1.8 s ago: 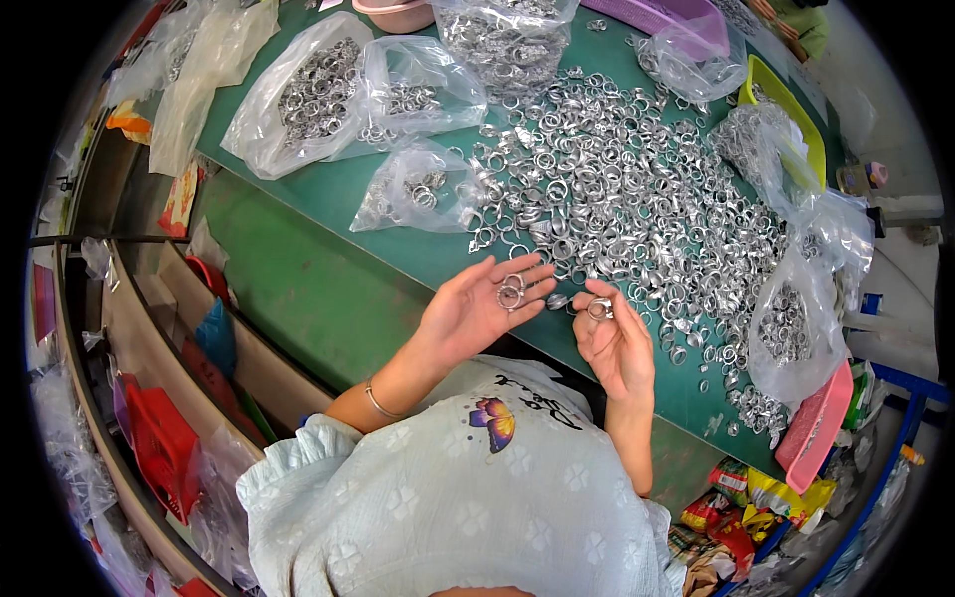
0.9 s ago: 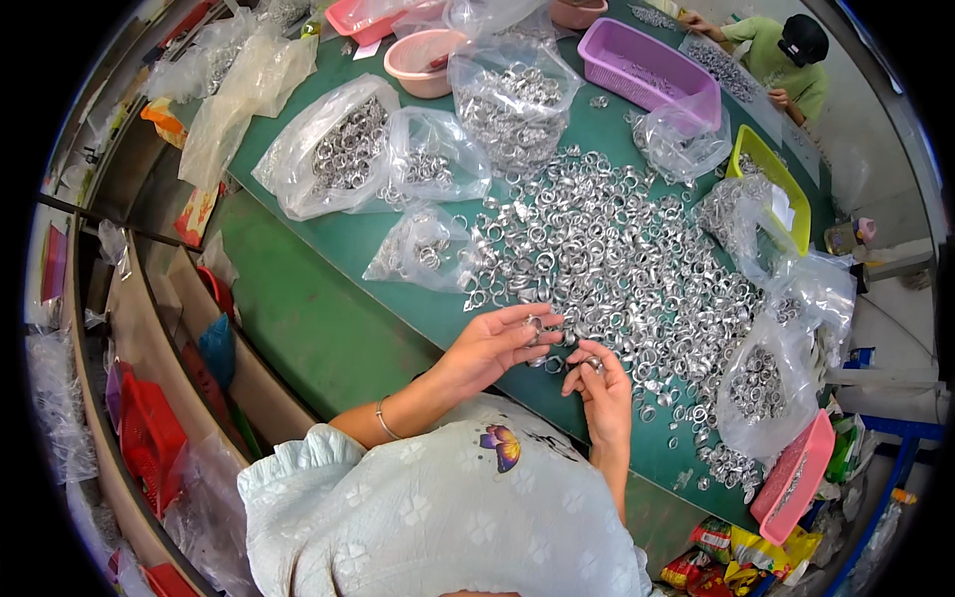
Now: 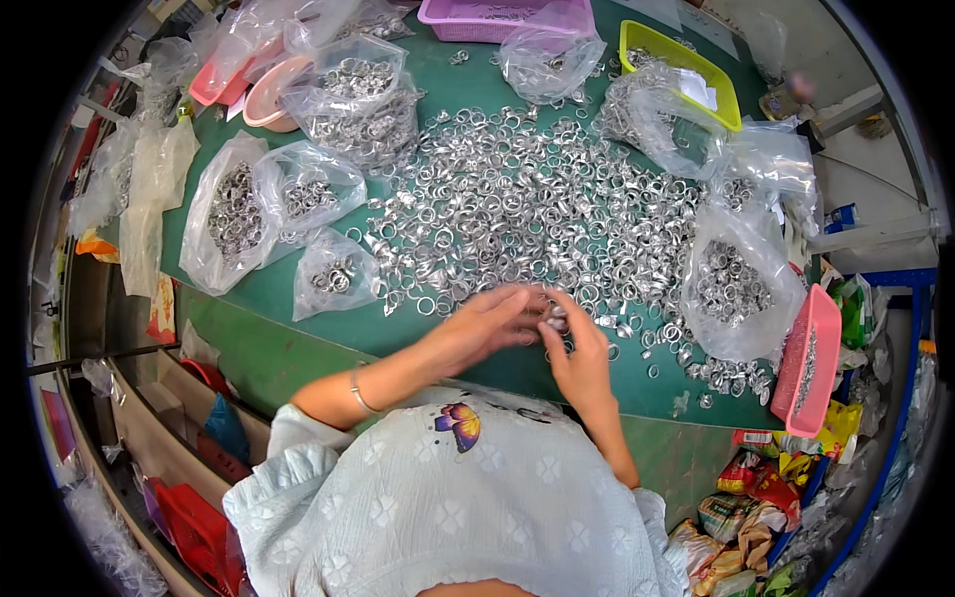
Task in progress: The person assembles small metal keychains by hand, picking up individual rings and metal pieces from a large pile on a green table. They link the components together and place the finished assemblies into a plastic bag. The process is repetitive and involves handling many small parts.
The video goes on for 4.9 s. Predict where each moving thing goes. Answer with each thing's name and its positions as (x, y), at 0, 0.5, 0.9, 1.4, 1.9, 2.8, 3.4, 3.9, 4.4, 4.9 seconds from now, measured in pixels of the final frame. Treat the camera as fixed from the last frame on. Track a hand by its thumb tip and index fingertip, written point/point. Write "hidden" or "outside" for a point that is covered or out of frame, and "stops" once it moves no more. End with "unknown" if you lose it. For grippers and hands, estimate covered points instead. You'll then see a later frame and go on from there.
silver ring: hidden hidden hidden hidden hidden hidden (564, 175) (535, 202) (536, 207) (541, 215)
left hand: (520, 294)/(543, 286) (548, 309)/(566, 310) (527, 308)/(548, 294) (496, 302)/(518, 288) (541, 248)/(562, 237) (529, 211)/(547, 201) (536, 230)/(539, 212) (522, 207)/(532, 204) (521, 207)/(529, 212) (524, 206)/(529, 225)
right hand: (544, 327)/(549, 293) (560, 212)/(576, 177) (545, 261)/(549, 221) (516, 165)/(522, 132) (564, 205)/(560, 195) (546, 208)/(540, 192) (565, 176)/(570, 170) (556, 200)/(549, 195) (541, 217)/(537, 210) (552, 220)/(555, 216)

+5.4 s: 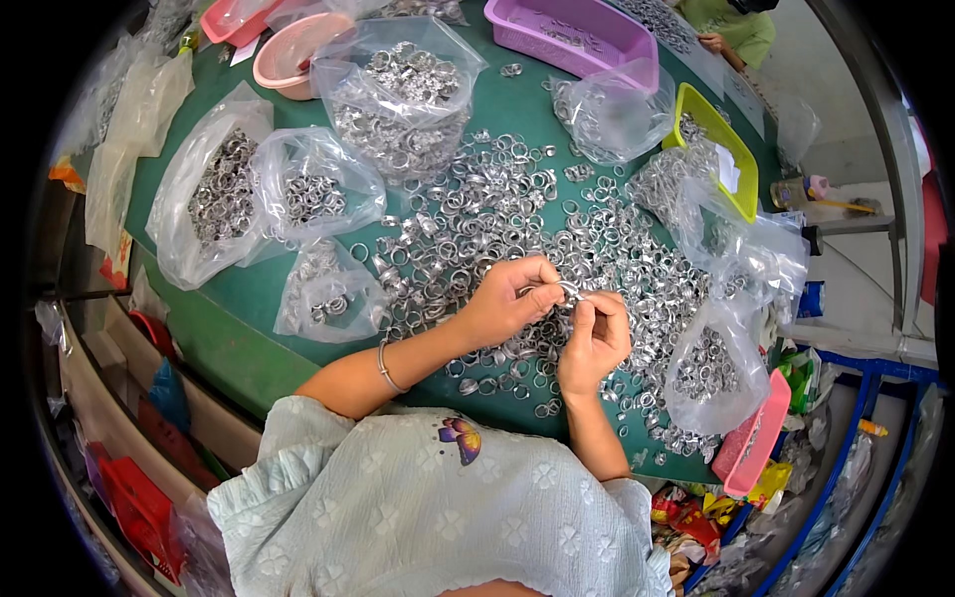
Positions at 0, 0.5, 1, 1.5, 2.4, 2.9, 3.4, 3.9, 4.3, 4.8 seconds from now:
silver ring: (570, 294) (565, 294) (525, 245) hidden hidden hidden hidden hidden hidden hidden
handful of silver rings: hidden hidden (517, 257) (535, 305) (488, 342) (481, 348) (481, 346) (471, 342) (484, 350) (479, 345)
left hand: (560, 290)/(553, 299) (550, 274)/(552, 301) (519, 229)/(523, 253) (536, 300)/(560, 299) (515, 314)/(530, 303) (508, 323)/(522, 309) (505, 329)/(521, 306) (480, 286)/(513, 282) (506, 310)/(522, 319) (496, 320)/(515, 300)
right hand: (581, 298)/(583, 298) (576, 298)/(579, 297) (590, 301)/(594, 296) (559, 292)/(562, 268) (513, 246)/(513, 204) (476, 213)/(473, 173) (507, 192)/(498, 171) (499, 254)/(503, 239) (490, 229)/(486, 194) (516, 209)/(515, 195)

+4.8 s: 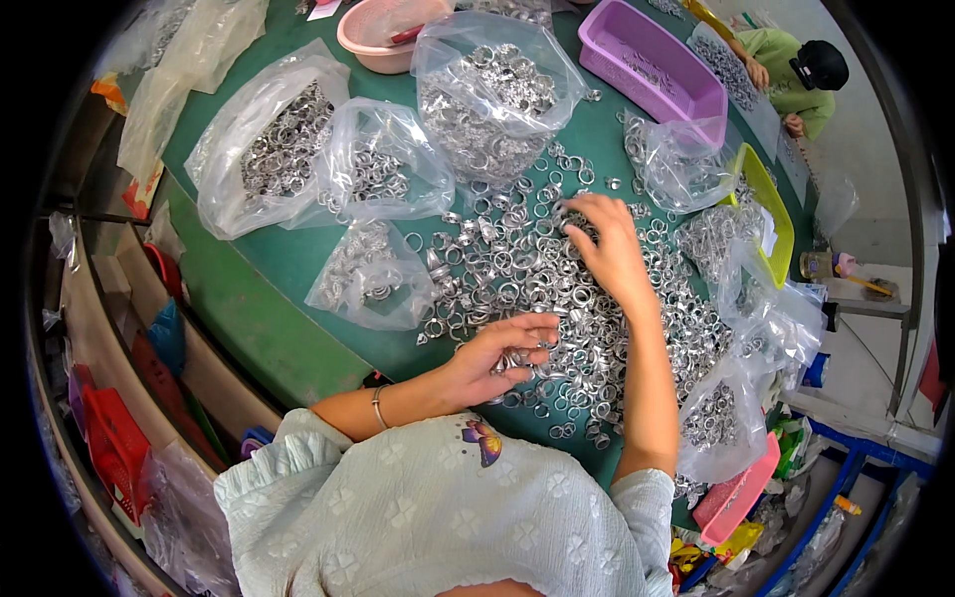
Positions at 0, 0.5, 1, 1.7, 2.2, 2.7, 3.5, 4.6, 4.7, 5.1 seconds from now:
handful of silver rings: (513, 358) (516, 351) (512, 325) (509, 342) (513, 363) (504, 366) (517, 377) (543, 334) (540, 329) (547, 338)
left hand: (536, 338)/(556, 321) (535, 326)/(556, 321) (509, 293)/(535, 286) (522, 314)/(541, 287) (524, 328)/(553, 337) (520, 324)/(527, 347) (535, 340)/(554, 346) (576, 340)/(583, 335) (574, 338)/(581, 334) (570, 355)/(572, 331)
right hand: (572, 233)/(574, 220) (575, 204)/(582, 196) (542, 242)/(539, 230) (576, 251)/(580, 246) (541, 277)/(546, 241) (578, 368)/(580, 347) (597, 246)/(606, 243) (599, 343)/(597, 336) (600, 342)/(597, 336) (593, 342)/(589, 337)

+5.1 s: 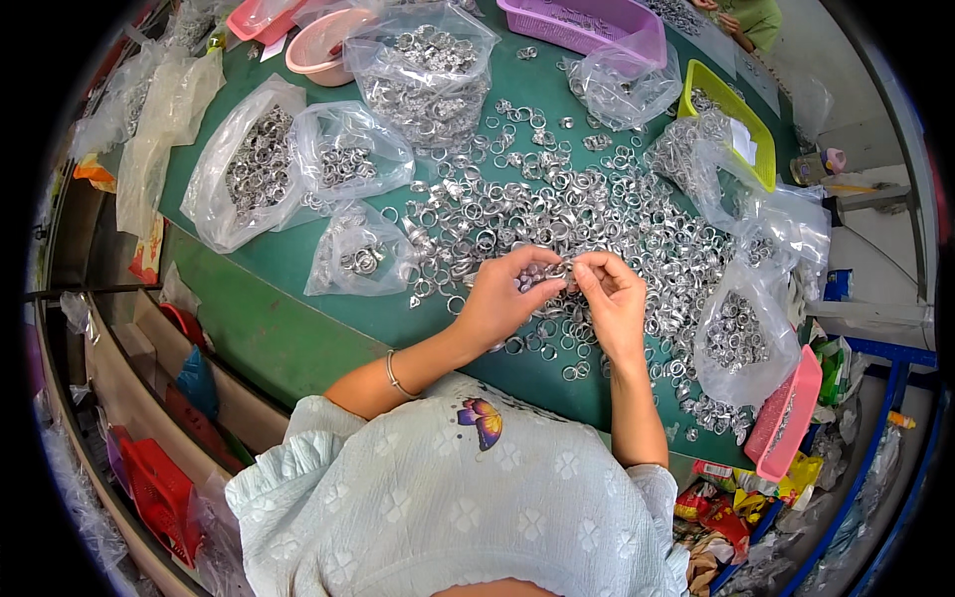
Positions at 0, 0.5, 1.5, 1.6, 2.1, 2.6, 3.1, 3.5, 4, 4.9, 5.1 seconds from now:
handful of silver rings: (531, 276) (528, 289) (521, 315) (504, 317) (500, 316) (496, 307) (518, 270) (520, 282) (531, 297) (548, 324) (533, 330)
silver ring: (567, 269) (565, 292) hidden hidden hidden hidden hidden hidden hidden hidden hidden
silver ring: hidden hidden hidden hidden hidden (569, 200) (563, 260) (569, 263) (570, 289) (618, 354) hidden
left hand: (558, 288)/(555, 264) (556, 301)/(552, 290) (553, 318)/(560, 321) (542, 315)/(550, 319) (535, 311)/(545, 317) (527, 301)/(542, 295) (549, 270)/(547, 263) (549, 270)/(546, 262) (552, 298)/(552, 290) (571, 333)/(581, 321) (557, 336)/(570, 324)
right hand: (575, 267)/(571, 264) (577, 289)/(585, 284) (735, 405)/(743, 398) (692, 357)/(698, 347) (548, 207)/(545, 197) (571, 211)/(572, 188) (567, 268)/(575, 251) (579, 269)/(581, 265) (589, 279)/(576, 269) (638, 359)/(637, 349) (711, 406)/(711, 404)

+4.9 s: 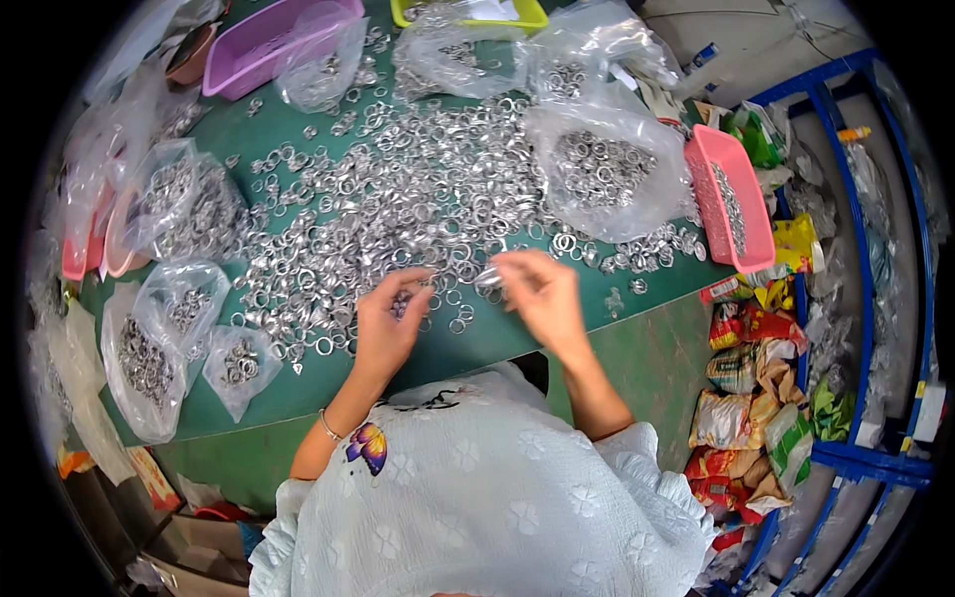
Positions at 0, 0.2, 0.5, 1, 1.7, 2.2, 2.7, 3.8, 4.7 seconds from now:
handful of silver rings: (400, 303) (392, 318) (379, 327) (356, 340) (326, 360) (362, 371) (372, 372) hidden hidden
left hand: (426, 295)/(427, 278) (417, 306)/(420, 288) (408, 342)/(405, 328) (384, 323)/(380, 316) (342, 332)/(337, 326) (378, 353)/(381, 333) (346, 348)/(372, 330) (423, 306)/(422, 267) (452, 390)/(474, 381)
right hand: (509, 268)/(504, 260) (636, 252)/(636, 249) (648, 254)/(653, 250) (475, 286)/(474, 253) (466, 288)/(460, 265) (471, 303)/(462, 287) (455, 318)/(446, 310) (587, 47)/(574, 58) (462, 319)/(458, 304)

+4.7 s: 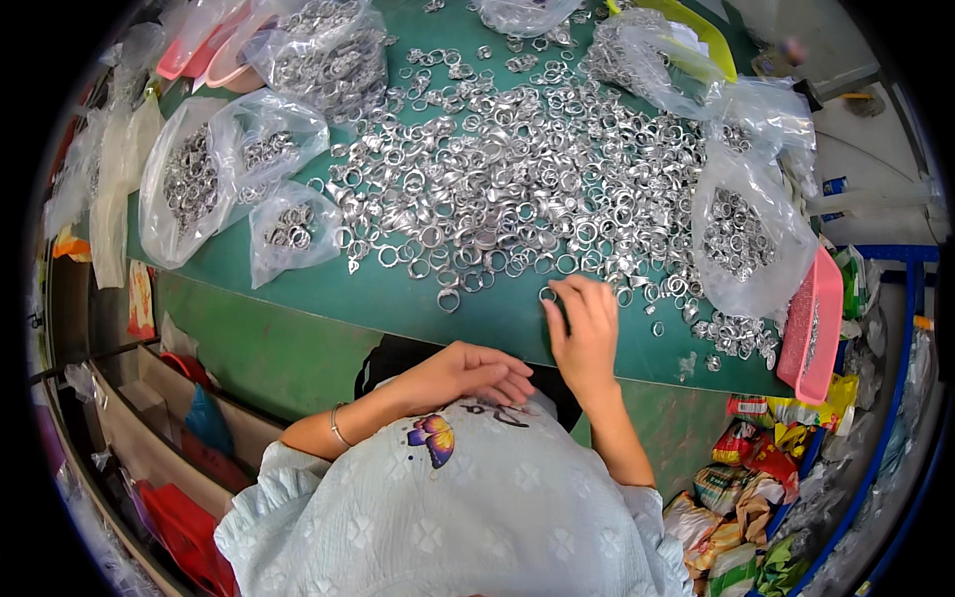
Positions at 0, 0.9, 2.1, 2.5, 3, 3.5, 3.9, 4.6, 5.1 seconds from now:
small bunch of silver rings: hidden (485, 360) (487, 370) (525, 379) (521, 387) (515, 385) (511, 382) (512, 380) (464, 378)
left hand: (507, 370)/(529, 372) (488, 343)/(511, 346) (505, 352)/(529, 364) (542, 357)/(559, 370) (537, 378)/(548, 380) (540, 371)/(556, 382) (535, 375)/(555, 370) (539, 368)/(553, 372) (488, 363)/(504, 358)
right hand: (550, 305)/(556, 289) (506, 350)/(512, 305) (598, 356)/(619, 330) (542, 402)/(555, 370) (519, 290)/(562, 246) (619, 279)/(643, 257) (589, 257)/(598, 230) (526, 294)/(527, 250) (492, 313)/(478, 270)

